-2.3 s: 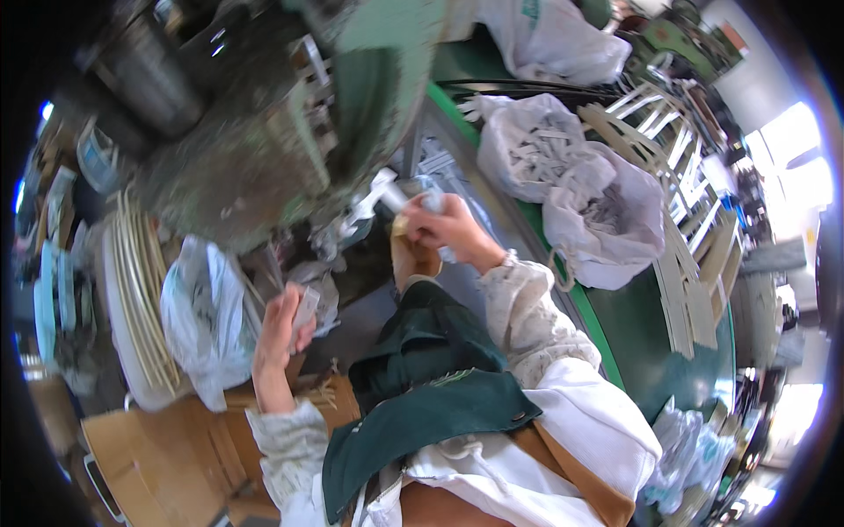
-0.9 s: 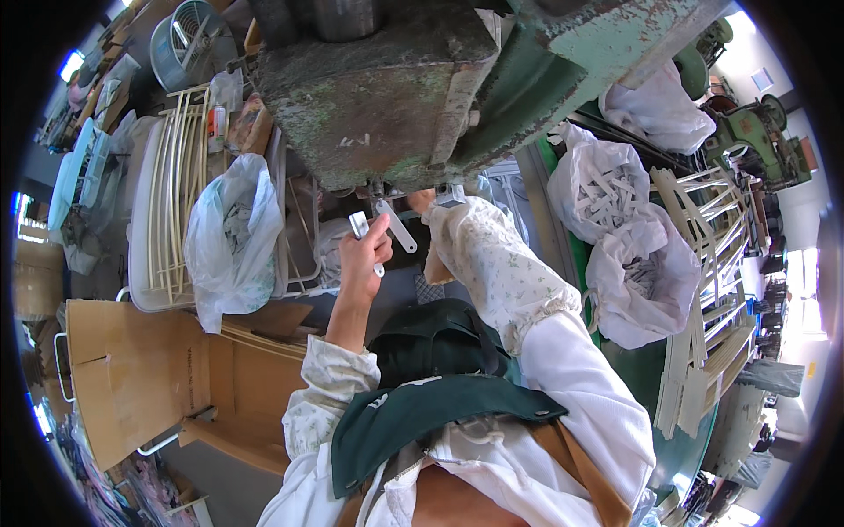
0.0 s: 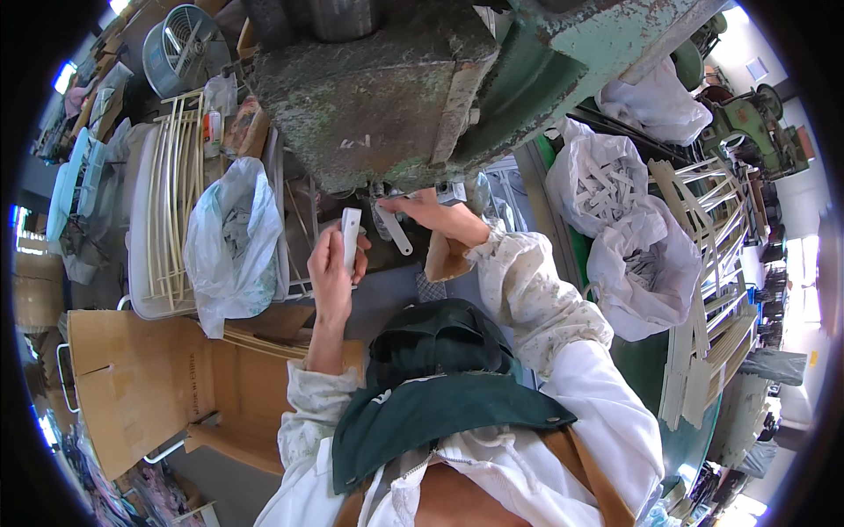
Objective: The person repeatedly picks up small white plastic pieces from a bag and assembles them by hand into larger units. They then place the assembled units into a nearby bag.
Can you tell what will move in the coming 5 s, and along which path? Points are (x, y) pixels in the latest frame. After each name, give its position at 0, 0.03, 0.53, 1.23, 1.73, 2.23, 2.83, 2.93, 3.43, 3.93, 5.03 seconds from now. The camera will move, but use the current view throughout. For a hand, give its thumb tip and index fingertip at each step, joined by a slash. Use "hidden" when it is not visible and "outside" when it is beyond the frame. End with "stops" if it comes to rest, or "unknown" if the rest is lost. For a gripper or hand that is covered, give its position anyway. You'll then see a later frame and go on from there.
bunch of flat white strips: (450, 194) (448, 195) (414, 221) (437, 219) (503, 206) (410, 217) hidden hidden hidden hidden hidden
white channel piece: (350, 236) (351, 233) (372, 221) (366, 218) hidden hidden hidden hidden hidden hidden hidden
flat white strip: hidden hidden hidden hidden hidden (393, 222) (398, 230) (386, 234) (372, 234) stops
left hand: (339, 234)/(355, 225) (339, 228)/(356, 219) (371, 219)/(373, 223) (350, 217)/(364, 221) (421, 240)/(431, 242) (382, 217)/(385, 212) (389, 220)/(391, 235) (370, 224)/(371, 232) (255, 244)/(246, 242) (240, 252)/(234, 254) (242, 236)/(234, 235)
right hand: (384, 209)/(387, 200) (385, 210)/(390, 201) (394, 236)/(400, 244) (422, 229)/(423, 232) (501, 209)/(497, 197) (404, 211)/(403, 225) (415, 200)/(415, 192) (414, 195)/(415, 187) (430, 196)/(430, 185) (423, 197)/(422, 184) (397, 209)/(390, 208)

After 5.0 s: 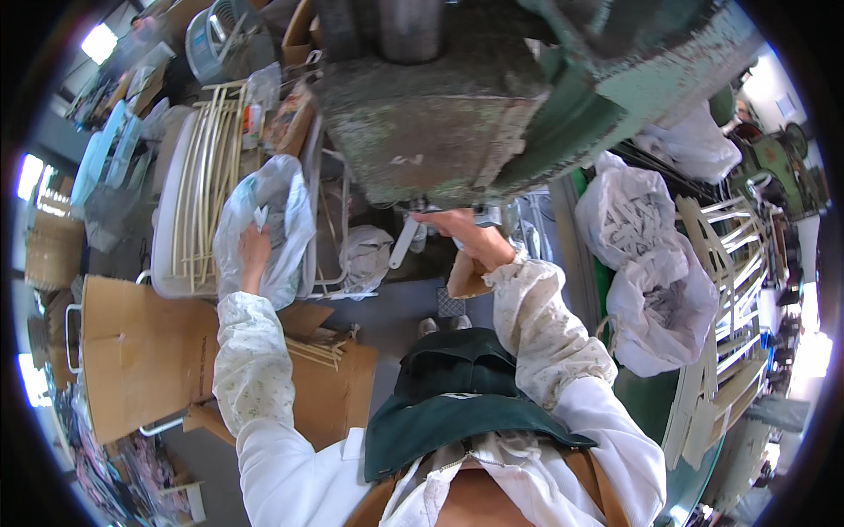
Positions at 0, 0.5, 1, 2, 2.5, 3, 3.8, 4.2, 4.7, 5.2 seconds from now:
bunch of flat white strips: hidden (449, 218) (441, 323) (458, 285) (430, 284) (424, 290) (442, 253) (449, 244) stops
flat white strip: (404, 242) (404, 242) (404, 242) (404, 242) (404, 242) (404, 242) (404, 242) (419, 235) stops
bunch of white channel pieces: (260, 219) (259, 254) (435, 358) (397, 310) (390, 311) (403, 328) (328, 272) (350, 228) stops
white channel piece: hidden hidden hidden hidden hidden hidden (361, 251) (387, 229) stops
left hand: (263, 230)/(255, 228) (260, 251)/(269, 246) (428, 356)/(443, 351) (407, 314)/(410, 308) (404, 321)/(402, 310) (406, 325)/(421, 321) (356, 276)/(362, 289) (375, 242)/(375, 246) stops
right hand: (422, 219)/(415, 218) (425, 228)/(431, 215) (428, 345)/(418, 329) (432, 272)/(423, 271) (403, 287)/(401, 279) (400, 297)/(395, 302) (401, 247)/(404, 245) (423, 246)/(420, 253) (428, 246)/(427, 257) (428, 242)/(428, 255)

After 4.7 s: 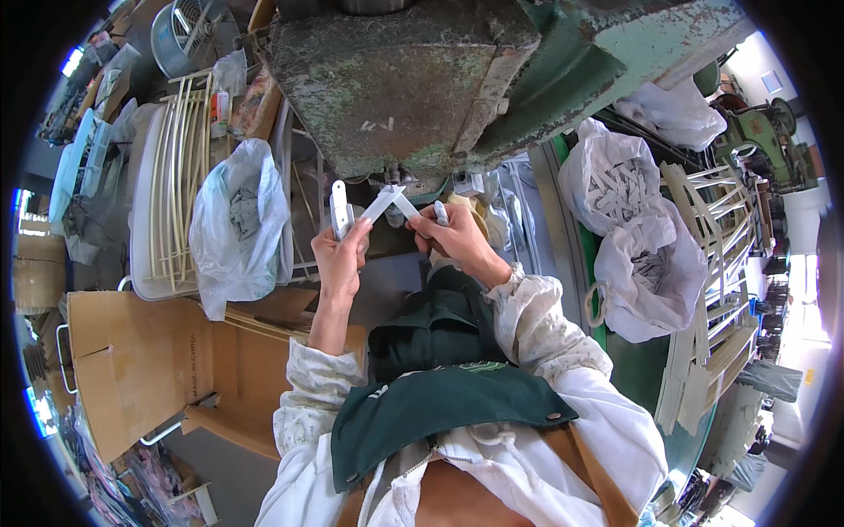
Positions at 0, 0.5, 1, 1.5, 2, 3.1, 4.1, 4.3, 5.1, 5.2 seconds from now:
bunch of flat white strips: (440, 213) (441, 211) (432, 202) (422, 192) (467, 189) (461, 187) (425, 220) (427, 219) stops
bunch of white channel pieces: (340, 211) (336, 206) (324, 235) (364, 205) (367, 204) (372, 237) (341, 214) (359, 202) (339, 205) (341, 203)
left hand: (367, 218)/(365, 226) (362, 216)/(362, 223) (354, 239)/(350, 244) (392, 199)/(400, 200) (394, 201)/(392, 208) (372, 235)/(386, 224) (370, 224)/(369, 221) (380, 204)/(380, 202) (367, 213)/(365, 212) (366, 210)/(366, 211)
right hand: (415, 218)/(414, 230) (415, 215)/(416, 228) (598, 174)/(594, 181) (404, 184)/(405, 210) (436, 169)/(434, 175) (400, 197)/(397, 189) (405, 231)/(409, 235) (406, 229)/(414, 245) (406, 224)/(406, 234) (408, 223)/(407, 232)

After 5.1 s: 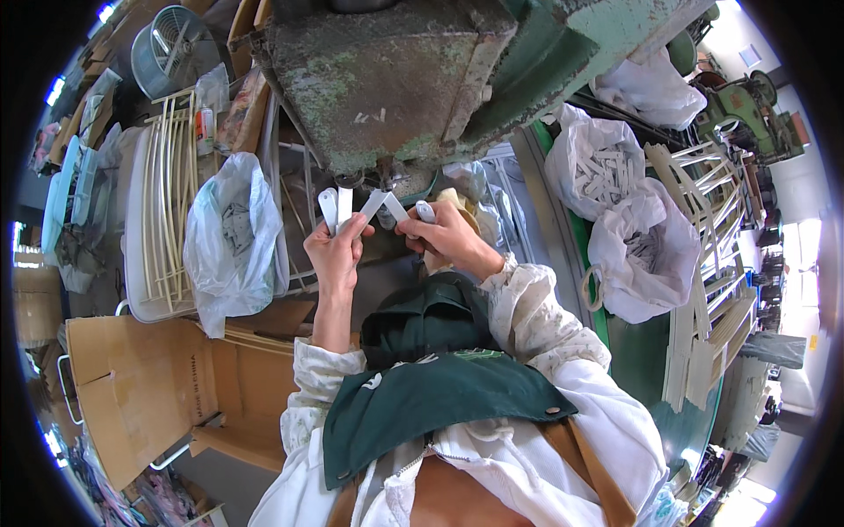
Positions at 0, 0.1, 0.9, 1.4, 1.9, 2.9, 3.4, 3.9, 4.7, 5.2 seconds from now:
bunch of flat white strips: (426, 212) (426, 213) (423, 247) (427, 265) (419, 193) hidden hidden (417, 185) hidden hidden
bunch of white channel pieces: (335, 209) (336, 207) (390, 266) (337, 265) (362, 237) (332, 240) (341, 226) (335, 215) (274, 225) (332, 228)
flat white strip: hidden hidden hidden hidden (398, 196) (404, 211) (404, 211) (412, 212) stops
white channel piece: hidden hidden hidden hidden hidden (359, 234) (368, 221) (363, 207) (297, 212) (355, 219)
left hand: (363, 215)/(361, 215) (362, 213)/(361, 214) (411, 282)/(402, 281) (352, 246)/(371, 246) (368, 236)/(385, 227) (360, 237)/(365, 234) (366, 227)/(368, 221) (357, 215)/(363, 208) (298, 222)/(301, 221) (351, 227)/(357, 225)
right hand: (403, 223)/(403, 233) (404, 222)/(404, 232) (407, 257)/(405, 245) (420, 254)/(409, 241) (403, 197)/(413, 193) (408, 174)/(407, 164) (405, 188)/(403, 182) (391, 196)/(397, 184) (403, 172)/(405, 155) (413, 178)/(414, 163)

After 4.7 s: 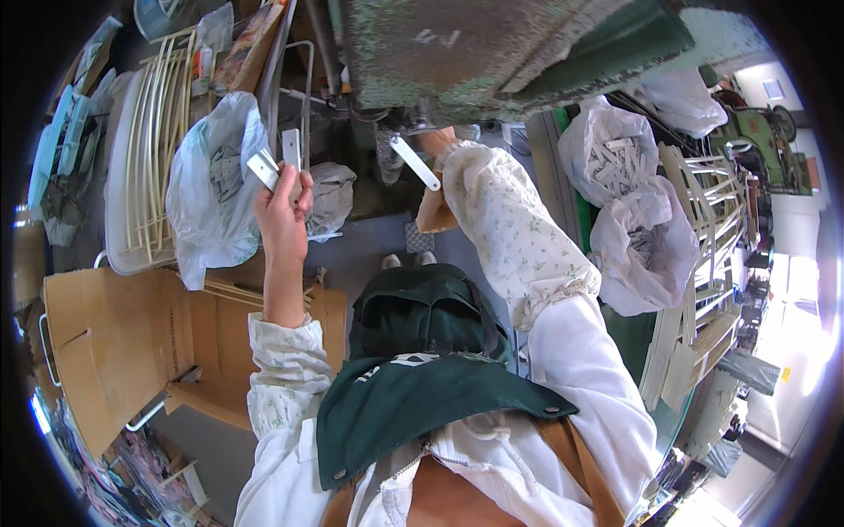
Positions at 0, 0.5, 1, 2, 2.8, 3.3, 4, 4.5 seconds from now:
bunch of flat white strips: hidden hidden (431, 154) (442, 172) (432, 166) (426, 162) hidden hidden
bunch of white channel pieces: (265, 170) (330, 177) (347, 156) (336, 167) (322, 186) (363, 153) (394, 154) (362, 170)
white channel piece: (291, 157) (356, 169) (380, 153) (379, 159) hidden hidden hidden hidden
left hand: (292, 168)/(295, 167) (351, 177)/(357, 176) (375, 159)/(380, 161) (369, 170)/(371, 179) (362, 187)/(364, 184) (396, 154)/(400, 168) (408, 156)/(414, 176) (363, 173)/(386, 176)
right hand: (408, 126)/(412, 109) (421, 133)/(424, 118) (408, 160)/(418, 167) (418, 180)/(417, 192) (614, 164)/(610, 161) (415, 155)/(414, 164) (432, 124)/(432, 121) (421, 109)/(420, 107)

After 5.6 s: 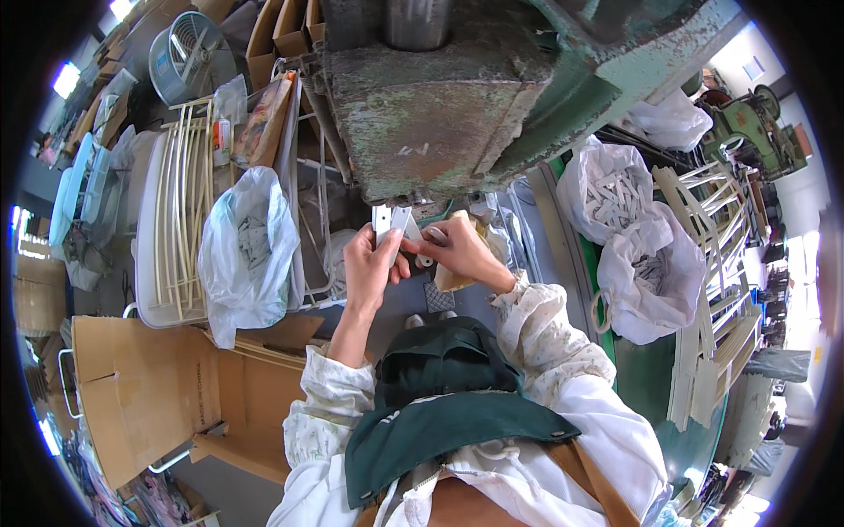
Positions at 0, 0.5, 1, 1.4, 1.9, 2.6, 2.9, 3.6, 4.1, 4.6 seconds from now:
white channel piece: (381, 224) (370, 233) (368, 223) (363, 247) (369, 240) (374, 235) (380, 226) (397, 225) (388, 228) (576, 180)
flat white strip: hidden (443, 242) (451, 236) (432, 230) (409, 222) (423, 230) (423, 230) (420, 233) (418, 238) (584, 199)
left hand: (396, 230)/(401, 235) (386, 238)/(390, 252) (383, 231)/(384, 248) (365, 253)/(377, 242) (368, 245)/(382, 233) (374, 247)/(385, 233) (380, 242)/(392, 231) (395, 224)/(405, 239) (385, 229)/(389, 246) (371, 270)/(391, 276)
right hand: (415, 248)/(429, 247) (422, 248)/(426, 262) (425, 241)/(427, 256) (602, 192)/(601, 185) (413, 226)/(401, 231) (426, 195)/(430, 193) (424, 192)/(428, 190) (413, 234)/(422, 244) (419, 245)/(422, 259) (580, 200)/(571, 207)

